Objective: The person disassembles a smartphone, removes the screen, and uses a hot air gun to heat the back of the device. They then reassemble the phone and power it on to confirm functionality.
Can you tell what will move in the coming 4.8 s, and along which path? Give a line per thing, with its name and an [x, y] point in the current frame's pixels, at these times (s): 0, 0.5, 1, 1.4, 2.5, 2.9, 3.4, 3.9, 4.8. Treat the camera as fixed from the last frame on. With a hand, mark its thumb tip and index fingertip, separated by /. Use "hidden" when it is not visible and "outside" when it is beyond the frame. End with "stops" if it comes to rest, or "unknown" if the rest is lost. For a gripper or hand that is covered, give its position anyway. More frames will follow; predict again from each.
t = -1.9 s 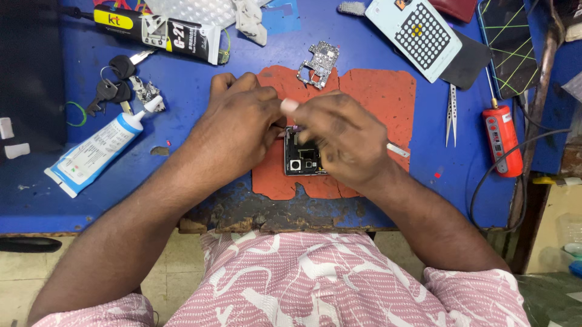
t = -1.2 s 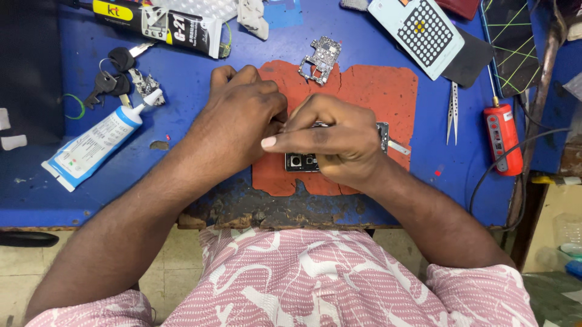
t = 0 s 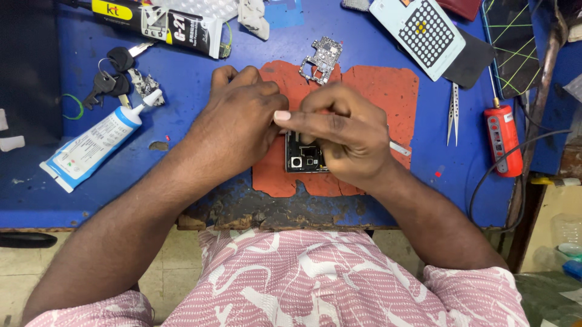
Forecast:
purple precision screwdriver: hidden hidden [348, 106] [358, 102] [319, 111] [357, 86] [401, 67] [398, 64] [359, 117]
left hand: [278, 125]/[278, 120] [281, 128]/[278, 121] [298, 128]/[290, 121] [301, 122]/[292, 120] [297, 126]/[291, 123] [304, 117]/[302, 111] [287, 98]/[291, 91] [268, 95]/[275, 87] [269, 79]/[271, 72]
right hand: [318, 121]/[284, 116] [313, 124]/[286, 116] [352, 96]/[368, 74] [374, 90]/[396, 71] [309, 114]/[317, 80] [349, 105]/[356, 70] [397, 76]/[397, 59] [390, 74]/[393, 52] [358, 114]/[377, 103]

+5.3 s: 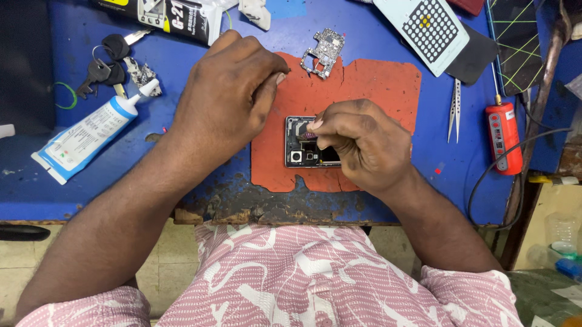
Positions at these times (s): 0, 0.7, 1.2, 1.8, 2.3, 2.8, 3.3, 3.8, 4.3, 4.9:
purple precision screwdriver: [312, 127] hidden hidden hidden hidden [371, 97] [386, 83] [360, 100] [395, 88] [307, 150]
left hand: [280, 78]/[278, 74] [280, 88]/[281, 82] [283, 92]/[290, 81] [286, 92]/[290, 81] [283, 94]/[287, 87] [301, 107]/[294, 102] [294, 85]/[295, 73] [313, 118]/[315, 112] [172, 41]/[175, 29] [62, 82]/[61, 68]
right hand: [316, 128]/[321, 122] [324, 138]/[285, 131] [306, 144]/[287, 130] [317, 132]/[288, 120] [335, 132]/[317, 110] [366, 90]/[397, 57] [378, 83]/[412, 43] [346, 106]/[373, 76] [382, 86]/[423, 55] [305, 150]/[309, 134]

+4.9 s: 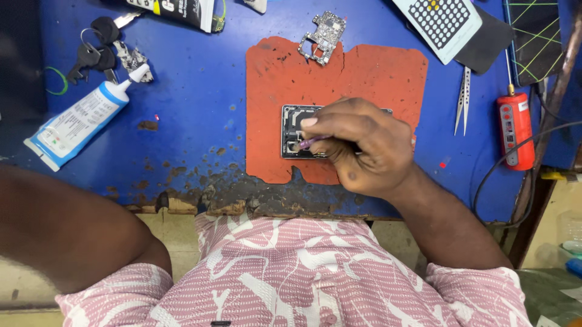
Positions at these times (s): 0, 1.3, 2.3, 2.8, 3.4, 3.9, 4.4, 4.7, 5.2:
purple precision screwdriver: [309, 142] hidden hidden hidden [356, 108] [343, 128] hidden hidden hidden
left hand: [59, 71]/[57, 56] [277, 71]/[283, 66] [282, 89]/[288, 78] [279, 90]/[283, 80] [306, 125]/[302, 111] [288, 97]/[285, 93] [283, 87]/[276, 75] [288, 90]/[276, 77] [269, 70]/[267, 61]
right hand: [307, 142]/[311, 125] [315, 172]/[275, 182] [296, 165]/[270, 168] [297, 162]/[274, 162] [357, 102]/[373, 81] [341, 121]/[349, 101] [319, 143]/[299, 133] [301, 168]/[282, 164] [295, 180]/[282, 177]

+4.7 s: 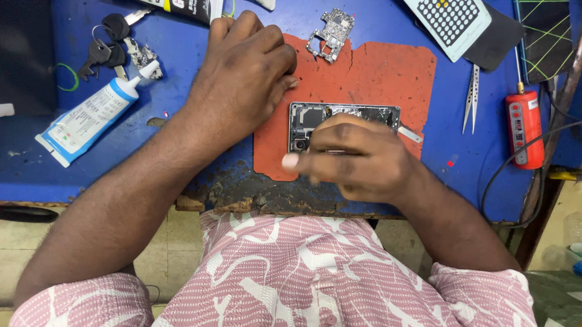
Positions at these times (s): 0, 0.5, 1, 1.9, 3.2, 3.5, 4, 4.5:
purple precision screwdriver: hidden hidden hidden hidden [375, 115] [354, 126] [373, 103] [378, 94]
left hand: [295, 86]/[284, 72] [277, 65]/[275, 57] [287, 81]/[287, 72] [293, 94]/[289, 87] [287, 91]/[276, 75] [287, 85]/[280, 72] [244, 60]/[259, 56] [252, 68]/[262, 66]
right hand: [307, 165]/[288, 160] [301, 177]/[288, 174] [324, 162]/[298, 161] [315, 166]/[290, 161] [370, 105]/[375, 89] [358, 113]/[355, 102] [372, 91]/[392, 83] [380, 86]/[402, 74]

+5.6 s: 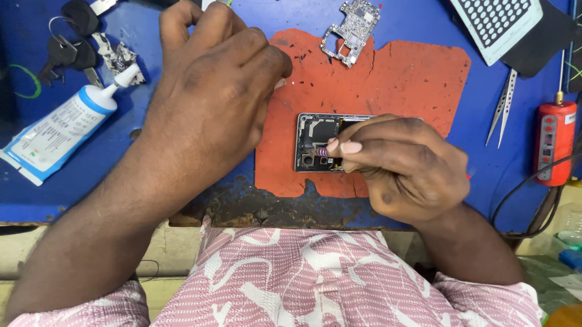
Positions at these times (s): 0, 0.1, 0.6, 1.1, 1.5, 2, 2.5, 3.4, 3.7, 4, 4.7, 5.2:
purple precision screwdriver: [329, 151] [326, 150] [318, 195] [316, 180] hidden hidden hidden [470, 57] [445, 119] stops
left hand: [262, 86]/[273, 82] [261, 85]/[273, 81] [262, 82]/[275, 82] [257, 80]/[272, 80] [261, 93]/[278, 81] [269, 102]/[285, 91] [279, 99]/[284, 95] [258, 60]/[265, 51] [277, 69]/[283, 61] [309, 169]/[318, 111] [310, 176]/[326, 109] [311, 177]/[326, 111]
right hand: [363, 142]/[353, 138] [354, 142]/[350, 139] [289, 216]/[275, 210] [299, 186]/[275, 200] [306, 184]/[281, 197] [318, 189]/[280, 203] [314, 166]/[287, 177] [471, 67]/[502, 31] [438, 131]/[440, 100] [369, 205]/[335, 147] [379, 198]/[332, 145] [374, 204]/[331, 145]

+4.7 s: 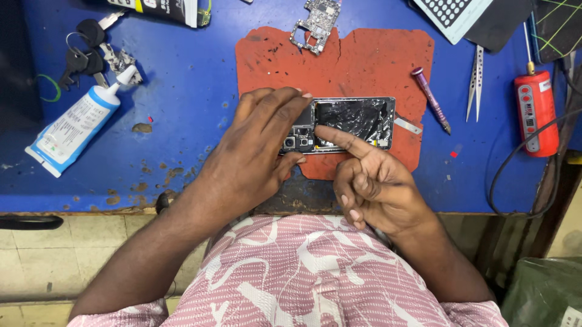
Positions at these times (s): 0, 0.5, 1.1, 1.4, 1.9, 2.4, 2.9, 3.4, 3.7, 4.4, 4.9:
left hand: [300, 163]/[306, 97] [301, 164]/[306, 99] [302, 165]/[307, 101] [302, 166]/[307, 100] [301, 165]/[308, 100] [300, 166]/[307, 98] [303, 167]/[308, 100] [301, 167]/[305, 97] [301, 165]/[306, 98] [297, 168]/[289, 80] [297, 167]/[288, 80]
right hand: [362, 177]/[321, 134] [358, 183]/[320, 134] [362, 177]/[321, 132] [366, 173]/[322, 132] [364, 175]/[321, 135] [360, 179]/[323, 136] [358, 177]/[319, 138] [358, 176]/[319, 139] [343, 170]/[333, 125] [298, 114]/[311, 103] [304, 114]/[311, 110]

